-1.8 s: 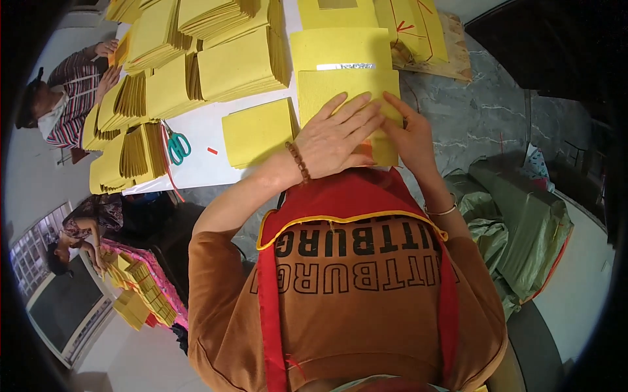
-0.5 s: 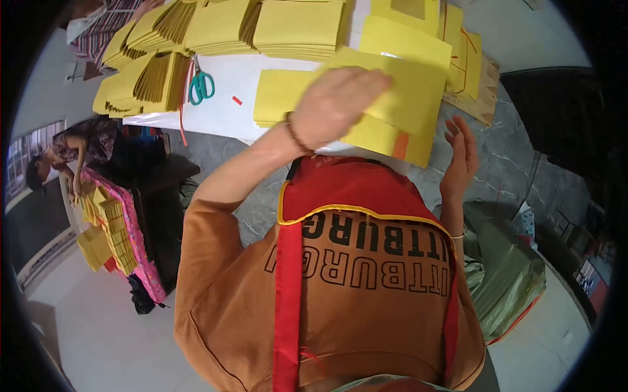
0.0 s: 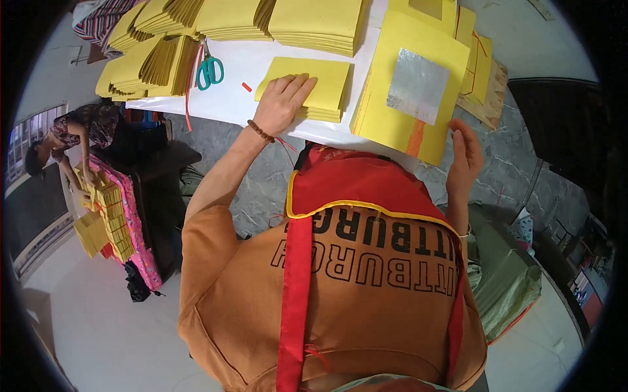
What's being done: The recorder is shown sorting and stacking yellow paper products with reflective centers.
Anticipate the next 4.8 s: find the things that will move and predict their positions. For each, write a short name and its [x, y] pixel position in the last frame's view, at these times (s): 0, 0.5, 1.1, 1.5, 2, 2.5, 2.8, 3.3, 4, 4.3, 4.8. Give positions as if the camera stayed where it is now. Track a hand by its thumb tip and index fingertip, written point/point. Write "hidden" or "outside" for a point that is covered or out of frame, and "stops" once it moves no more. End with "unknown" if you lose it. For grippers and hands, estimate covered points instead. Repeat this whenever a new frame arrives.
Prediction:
yellow paper bundle with silver foil: [416, 88] [416, 88] [431, 98] [443, 102] [437, 98] [434, 94] [432, 89] [422, 120] [416, 96] stops
left hand: [300, 103]/[313, 80] [312, 120]/[315, 88] [379, 127]/[394, 104] [395, 133]/[401, 124] [394, 118]/[395, 115] [392, 113]/[390, 113] [374, 122]/[396, 98] [366, 137]/[376, 127] [376, 84]/[374, 89] [373, 81]/[368, 77] [388, 161]/[416, 123]
right hand: [458, 134]/[456, 120] [451, 133]/[450, 122] [431, 132]/[429, 123] [448, 126]/[434, 122] [451, 125]/[433, 120] [441, 131]/[437, 121] [431, 131]/[436, 116] [420, 165]/[419, 153] [430, 123]/[442, 103] [428, 123]/[440, 104] [425, 124]/[436, 106]

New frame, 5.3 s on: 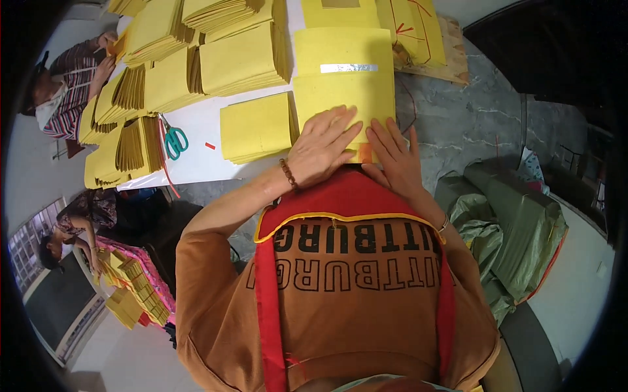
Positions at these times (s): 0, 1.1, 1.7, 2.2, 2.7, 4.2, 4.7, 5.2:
yellow paper bundle with silver foil: [344, 106] [256, 122] [262, 125] [250, 126] stops
yellow paper bundle with silver foil: hidden [353, 91] [353, 91] [349, 91] [350, 90] [355, 92] [359, 115] [353, 106]
left hand: [349, 158]/[360, 123] [262, 144]/[265, 120] [267, 152]/[267, 123] [338, 160]/[347, 138] [342, 143]/[341, 136] [312, 130]/[327, 113] [316, 123]/[313, 121] [317, 103]/[310, 114]
right hand: [365, 164]/[369, 131] [409, 121]/[401, 110] [390, 131]/[384, 119] [385, 126]/[378, 118] [393, 120]/[380, 118] [389, 129]/[390, 115] [383, 137]/[378, 131] [387, 121]/[389, 95]

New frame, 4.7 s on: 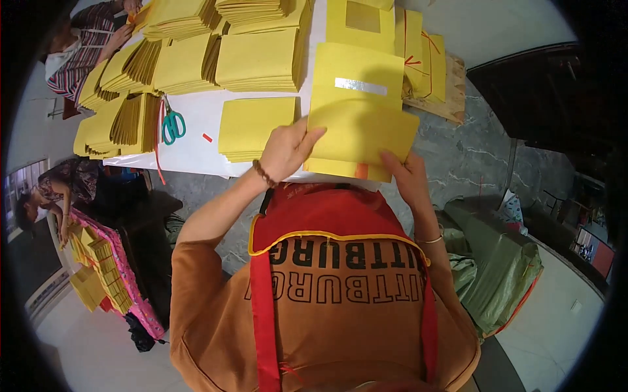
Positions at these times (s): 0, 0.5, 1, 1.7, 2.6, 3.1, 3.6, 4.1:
yellow paper bundle with silver foil: [361, 132] [357, 123] [355, 123] [354, 126] [356, 120] [253, 121] [260, 125] [258, 121]
left hand: [320, 132]/[317, 130] [324, 113]/[314, 123] [314, 110]/[307, 106] [362, 143]/[370, 114] [352, 140]/[367, 116] [249, 139]/[260, 117] [261, 149]/[268, 123] [259, 151]/[267, 115]
right hand: [381, 156]/[377, 151] [387, 142]/[392, 119] [385, 143]/[388, 122] [375, 161]/[387, 136] [426, 157]/[423, 131] [408, 148]/[402, 132] [398, 150]/[395, 138] [393, 147]/[389, 135]

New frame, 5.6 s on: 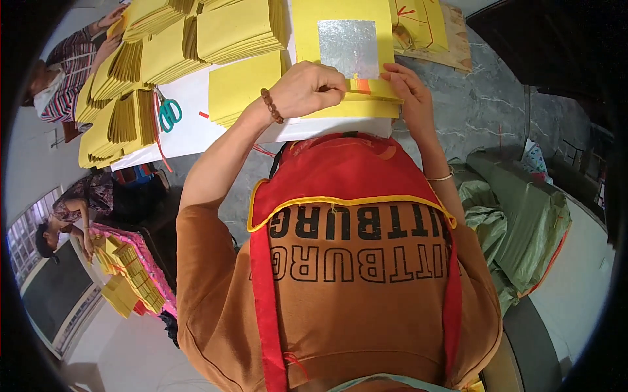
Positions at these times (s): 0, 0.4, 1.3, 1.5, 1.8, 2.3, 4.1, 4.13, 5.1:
yellow paper bundle with silver foil: [347, 50] [347, 51] [348, 50] [349, 54] [352, 88] [351, 67] [347, 68] [347, 68] [244, 84]
left hand: [337, 96]/[339, 95] [335, 90]/[337, 92] [317, 102]/[334, 71] [310, 94]/[330, 73] [310, 119]/[325, 108] [316, 65]/[302, 81] [362, 116]/[366, 72] [361, 114]/[365, 72] [249, 103]/[256, 79]
right hand: [394, 78]/[382, 77] [410, 76]/[385, 78] [384, 93]/[386, 80] [384, 92]/[387, 73] [381, 124]/[376, 107] [380, 87]/[389, 59] [376, 125]/[373, 98] [376, 124]/[373, 98] [422, 84]/[403, 79]

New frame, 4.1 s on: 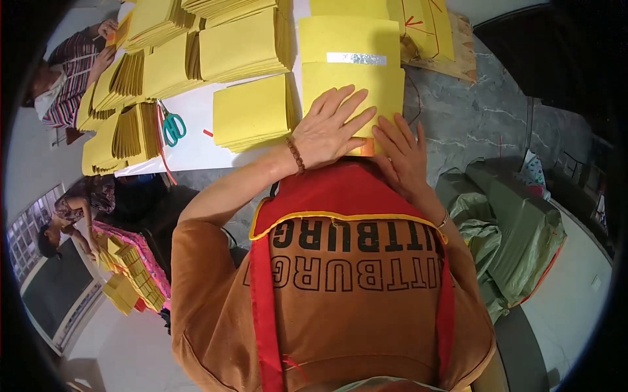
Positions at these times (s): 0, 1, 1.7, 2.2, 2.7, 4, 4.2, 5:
yellow paper bundle with silver foil: [352, 101] [249, 107] [251, 109] [245, 109] stops
yellow paper bundle with silver foil: hidden [360, 82] [360, 82] [355, 82] [356, 82] [355, 79] [355, 80] [355, 115]
left hand: [362, 146]/[370, 104] [253, 126]/[261, 103] [272, 138]/[267, 101] [343, 152]/[351, 130] [344, 152]/[352, 132] [339, 129]/[339, 128] [342, 134]/[341, 127] [320, 146]/[325, 133]
right hand: [377, 155]/[375, 129] [425, 118]/[407, 109] [405, 118]/[395, 109] [400, 115]/[387, 110] [405, 112]/[388, 110] [404, 111]/[390, 106] [389, 122]/[389, 110] [381, 159]/[379, 143]

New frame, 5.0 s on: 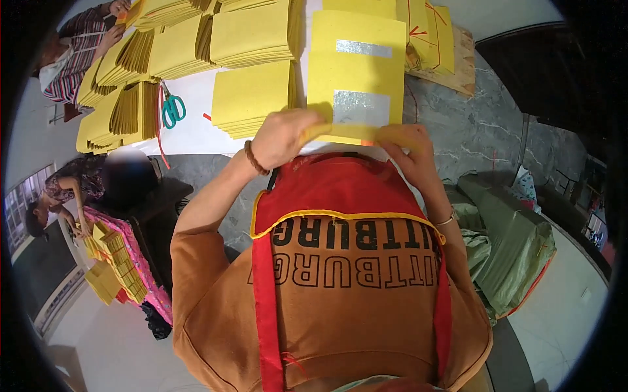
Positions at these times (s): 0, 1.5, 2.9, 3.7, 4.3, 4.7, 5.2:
yellow paper bundle with silver foil: [358, 108] [356, 87] [362, 90] [249, 88] [254, 90] [246, 91] [246, 91]
left hand: [322, 132]/[328, 121] [341, 76]/[341, 54] [366, 122]/[375, 88] [244, 105]/[256, 81] [258, 123]/[263, 86] [312, 127]/[322, 94] [343, 125]/[340, 118]
right hand: [380, 152]/[379, 137] [383, 107]/[390, 87] [411, 122]/[399, 102] [416, 112]/[399, 99] [403, 115]/[399, 99] [393, 115]/[390, 104] [396, 110]/[387, 107]

